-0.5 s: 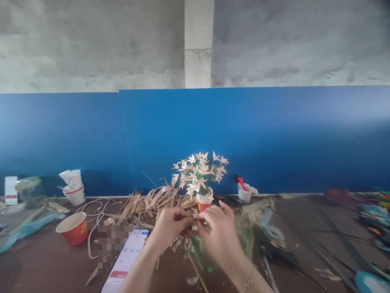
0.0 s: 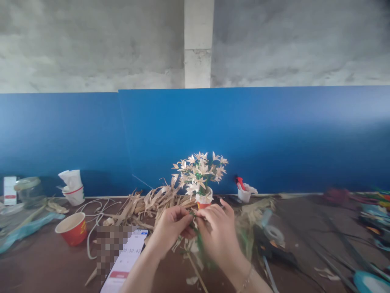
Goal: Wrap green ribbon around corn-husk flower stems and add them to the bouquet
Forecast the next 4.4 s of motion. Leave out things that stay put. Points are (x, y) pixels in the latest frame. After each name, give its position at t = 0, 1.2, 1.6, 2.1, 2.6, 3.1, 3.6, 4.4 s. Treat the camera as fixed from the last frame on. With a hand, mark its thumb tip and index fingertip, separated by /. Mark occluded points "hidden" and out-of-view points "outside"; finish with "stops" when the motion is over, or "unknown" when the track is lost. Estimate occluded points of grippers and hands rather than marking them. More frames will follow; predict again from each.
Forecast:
corn-husk flower on wire stem: (194, 216) (196, 219) (194, 218) (195, 217) (194, 226) (193, 218) (192, 221) (193, 225)
left hand: (195, 215)/(190, 221) (195, 219)/(195, 226) (193, 222)/(194, 222) (195, 219)/(194, 218) (195, 222)/(191, 225) (194, 219)/(193, 220) (193, 220)/(192, 223) (195, 223)/(191, 224)
right hand: (202, 217)/(197, 219) (202, 225)/(198, 224) (204, 219)/(198, 224) (201, 219)/(197, 223) (192, 228)/(195, 238) (199, 220)/(195, 224) (194, 227)/(193, 228) (195, 227)/(191, 230)

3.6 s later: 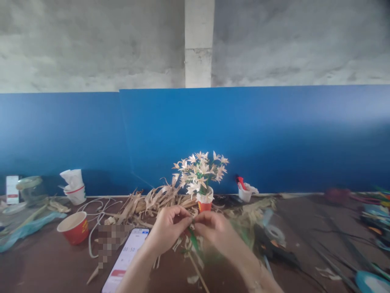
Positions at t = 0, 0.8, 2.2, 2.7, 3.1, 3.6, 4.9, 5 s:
corn-husk flower on wire stem: (193, 221) (194, 225) (195, 229) (195, 217) (194, 222) (195, 216) stops
left hand: (194, 220)/(193, 222) (195, 222)/(192, 224) (196, 228)/(193, 228) (195, 220)/(193, 219) (195, 223)/(191, 221) (197, 219)/(193, 214) (196, 215)/(191, 214) (197, 215)/(191, 215)
right hand: (195, 227)/(193, 227) (196, 227)/(192, 229) (195, 233)/(195, 236) (203, 218)/(197, 223) (196, 225)/(193, 227) (203, 216)/(196, 221) (202, 214)/(196, 215) (202, 214)/(196, 216)

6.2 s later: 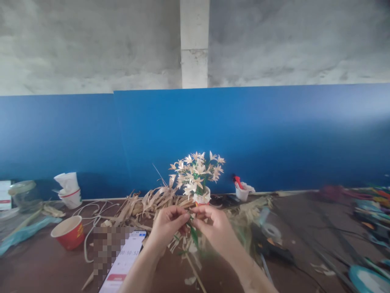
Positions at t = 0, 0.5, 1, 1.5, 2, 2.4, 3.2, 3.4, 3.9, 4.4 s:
corn-husk flower on wire stem: (191, 216) (190, 214) (190, 215) (186, 218) (187, 221) (191, 217) (189, 219) (186, 220) (183, 226) (184, 225)
green ribbon: (194, 235) (192, 237) (193, 236) (192, 239) (188, 237) (194, 244) (193, 245) (187, 242) stops
left hand: (191, 214)/(187, 220) (190, 212)/(186, 217) (191, 215)/(187, 221) (189, 220)/(184, 219) (189, 219)/(186, 223) (193, 218)/(188, 220) (190, 219)/(184, 224) (190, 221)/(183, 224) (186, 222)/(181, 224) (186, 220)/(182, 225)
right hand: (194, 219)/(191, 215) (200, 213)/(194, 216) (197, 215)/(192, 217) (187, 221)/(186, 223) (189, 225)/(187, 219) (197, 219)/(194, 223) (194, 220)/(192, 224) (191, 223)/(189, 224) (183, 228)/(185, 233) (185, 225)/(186, 229)

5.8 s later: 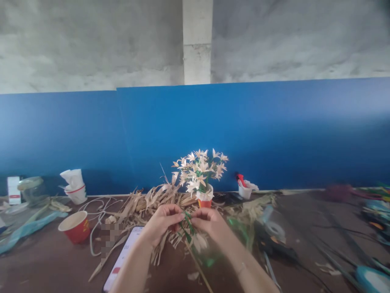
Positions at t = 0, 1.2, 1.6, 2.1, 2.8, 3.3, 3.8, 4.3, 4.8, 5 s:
corn-husk flower on wire stem: (186, 218) (187, 216) (190, 215) (189, 215) (192, 223) (190, 220) (190, 221) (192, 227) (193, 213) (193, 214)
green ribbon: (188, 236) (190, 237) (194, 242) (191, 234) (195, 240) (195, 228) (191, 233) (193, 239) (195, 236) (195, 235)
left hand: (187, 215)/(182, 218) (190, 213)/(185, 218) (191, 211)/(185, 216) (192, 217)/(188, 216) (194, 222)/(189, 222) (190, 216)/(184, 219) (192, 218)/(186, 220) (193, 223)/(188, 224) (193, 211)/(188, 218) (194, 213)/(189, 216)
right hand: (190, 220)/(191, 220) (193, 223)/(189, 215) (197, 216)/(192, 219) (193, 219)/(192, 220) (195, 229)/(196, 231) (195, 219)/(194, 221) (192, 226)/(191, 223) (196, 231)/(195, 236) (198, 217)/(194, 221) (198, 215)/(194, 220)

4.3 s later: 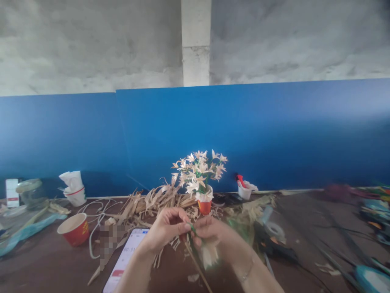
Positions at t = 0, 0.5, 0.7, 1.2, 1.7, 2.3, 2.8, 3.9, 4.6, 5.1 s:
corn-husk flower on wire stem: (192, 229) (193, 214) (193, 215) (194, 224) (195, 215) (194, 214) (194, 212) (190, 211) (195, 210) (194, 217)
green ribbon: (193, 240) (195, 238) (195, 236) (194, 241) (199, 241) (198, 239) (197, 235) (191, 233) (199, 235) (196, 237)
left hand: (193, 225)/(188, 225) (193, 212)/(188, 219) (194, 214)/(189, 217) (195, 220)/(191, 223) (196, 214)/(193, 219) (197, 213)/(191, 219) (195, 214)/(194, 217) (192, 211)/(187, 218) (196, 211)/(192, 215) (195, 214)/(191, 217)
right hand: (196, 233)/(195, 238) (198, 218)/(193, 223) (198, 216)/(194, 221) (194, 227)/(195, 233) (200, 217)/(195, 220) (200, 214)/(195, 217) (202, 213)/(196, 214) (198, 220)/(194, 213) (204, 212)/(197, 215) (195, 220)/(194, 224)

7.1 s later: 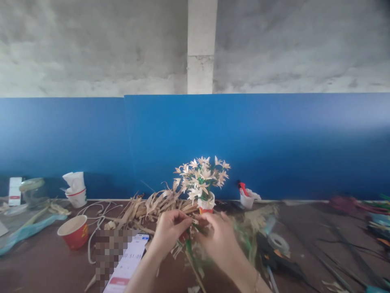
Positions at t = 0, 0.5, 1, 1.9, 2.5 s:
green ribbon: (189, 244) (188, 243) (188, 242) (201, 258) (198, 255)
right hand: (198, 229)/(196, 224) (204, 222)/(197, 224) (200, 223)/(196, 226) (203, 224)/(198, 227) (204, 223)/(197, 225)

